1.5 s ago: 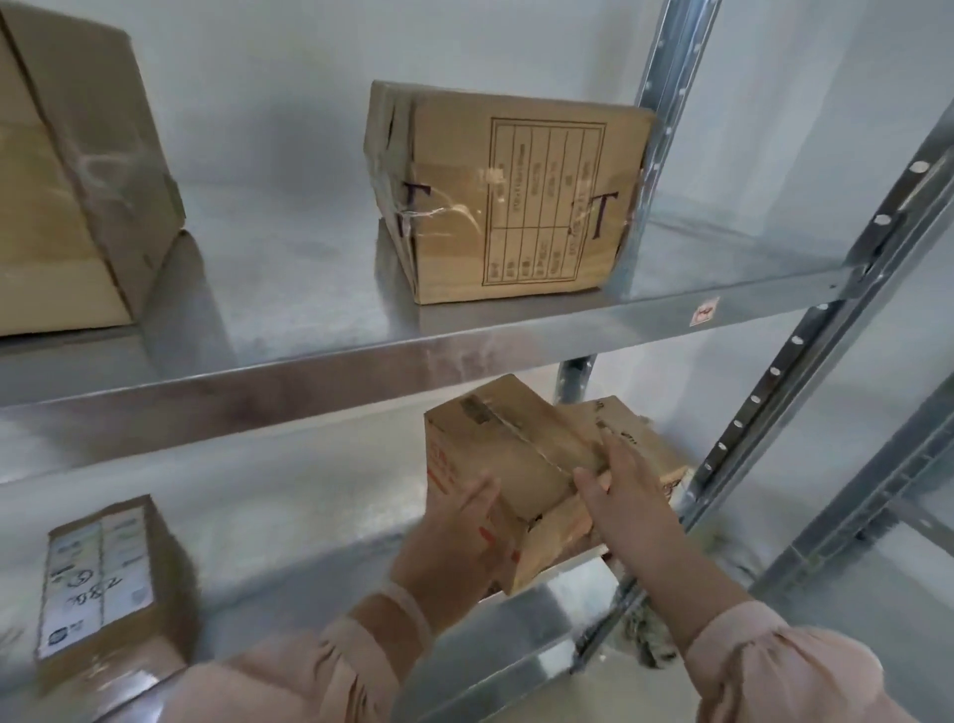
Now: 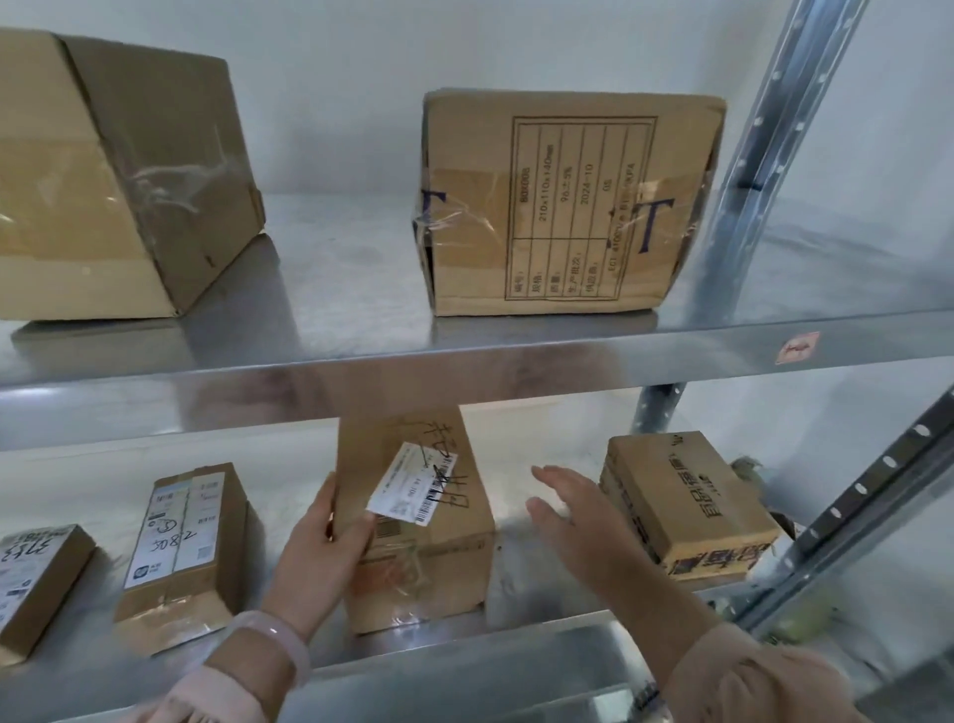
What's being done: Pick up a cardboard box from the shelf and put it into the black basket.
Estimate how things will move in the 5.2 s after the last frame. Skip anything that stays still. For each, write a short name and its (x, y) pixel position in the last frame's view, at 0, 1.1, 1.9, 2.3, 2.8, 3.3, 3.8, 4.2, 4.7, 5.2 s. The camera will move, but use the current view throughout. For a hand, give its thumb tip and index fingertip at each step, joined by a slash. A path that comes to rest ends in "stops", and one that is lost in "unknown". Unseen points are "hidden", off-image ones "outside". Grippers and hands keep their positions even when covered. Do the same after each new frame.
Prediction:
cardboard box with white label and red print: (414, 514) (399, 501) (399, 501) (399, 501) (399, 501) hidden hidden hidden hidden hidden
cardboard box with blue sticky note: (686, 504) (679, 510) (610, 663) hidden hidden hidden hidden hidden hidden outside
left hand: (372, 515)/(344, 470) (624, 562)/(580, 486) (525, 550)/(559, 529) outside unknown
right hand: (531, 499)/(530, 467) (744, 532)/(726, 510) (678, 612)/(653, 572) outside unknown

